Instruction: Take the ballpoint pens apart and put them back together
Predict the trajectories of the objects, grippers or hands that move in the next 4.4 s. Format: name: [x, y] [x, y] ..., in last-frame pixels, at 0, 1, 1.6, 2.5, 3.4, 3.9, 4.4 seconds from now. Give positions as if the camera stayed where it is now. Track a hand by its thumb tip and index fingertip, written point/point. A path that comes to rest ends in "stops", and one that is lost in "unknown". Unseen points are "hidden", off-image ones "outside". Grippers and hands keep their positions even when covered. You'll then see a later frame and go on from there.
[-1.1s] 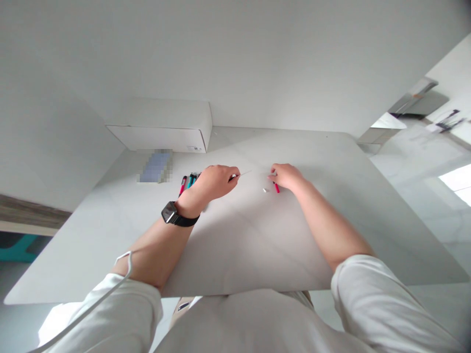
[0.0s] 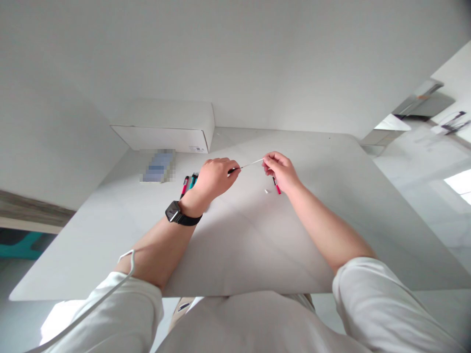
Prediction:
white ink refill: [252, 163] [259, 188] stops
black pen grip section: [232, 171] [235, 176] [238, 177] [241, 180] [248, 170] [248, 168] [252, 166]
left hand: [239, 171]/[239, 171] [240, 175]/[239, 177] [243, 177]/[241, 178] [247, 185]/[250, 170] [241, 168]/[242, 172] [241, 167]/[242, 172] [237, 166]/[236, 172]
right hand: [265, 156]/[265, 161] [255, 172]/[255, 175] [250, 174]/[249, 175] [248, 178]/[246, 183] [253, 168]/[253, 175] [252, 168]/[252, 173] [256, 168]/[256, 166]

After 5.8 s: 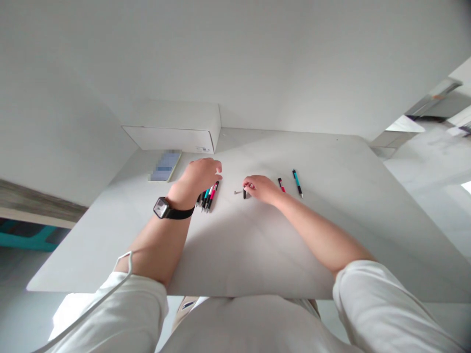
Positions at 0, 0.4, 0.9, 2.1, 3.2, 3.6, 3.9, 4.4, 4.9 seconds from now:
black pen grip section: [244, 193] [243, 192] [243, 192] [248, 182] [253, 174] stops
silver pen tip cone: [237, 192] [237, 192] [237, 192] hidden [246, 173] hidden hidden hidden hidden
left hand: [219, 178]/[220, 174] [211, 180]/[211, 177] [222, 185]/[229, 186] [238, 168]/[238, 167] [247, 173]/[245, 177] [249, 173]/[248, 174] stops
right hand: [247, 188]/[244, 188] [266, 168]/[263, 164] [262, 176]/[257, 174] [251, 184]/[248, 183] [259, 177]/[254, 175] [259, 174]/[259, 177] [258, 177]/[258, 170] stops

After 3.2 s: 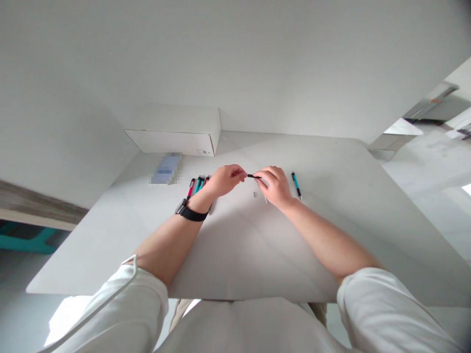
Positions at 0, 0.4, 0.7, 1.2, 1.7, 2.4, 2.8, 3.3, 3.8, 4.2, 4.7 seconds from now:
white ink refill: [266, 199] [266, 199] [266, 199] [266, 199] [266, 199] [266, 199] [266, 199] [266, 199] [266, 199] [264, 194] [257, 171]
black pen grip section: [252, 176] [252, 175] [254, 172] [253, 173] [254, 175] [245, 179] [244, 174] [249, 178] [248, 177] [246, 168] [240, 166]
small metal pen spring: [255, 194] [255, 194] [255, 194] [255, 194] [255, 194] [255, 194] [256, 186] [257, 175] hidden hidden hidden
left hand: [246, 175]/[244, 180] [248, 176]/[247, 176] [247, 172]/[246, 173] [247, 173]/[247, 173] [247, 174]/[246, 173] [243, 180]/[244, 180] [241, 176]/[244, 176] [245, 179]/[247, 179] [246, 178]/[247, 177] [244, 171]/[245, 170] [238, 169]/[240, 168]
right hand: [258, 179]/[253, 177] [258, 177]/[258, 179] [257, 179]/[257, 173] [260, 177]/[258, 176] [258, 179]/[257, 174] [256, 187]/[252, 185] [256, 187]/[253, 189] [259, 174]/[256, 171] [261, 175]/[255, 169] [266, 187]/[261, 188] [268, 171]/[264, 172]

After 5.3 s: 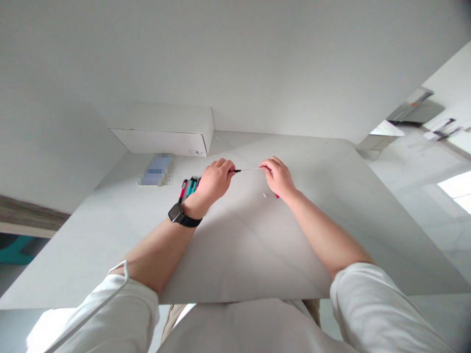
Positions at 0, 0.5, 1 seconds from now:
left hand: [233, 172]/[234, 171] [240, 177]/[243, 175] [237, 182]/[240, 180]

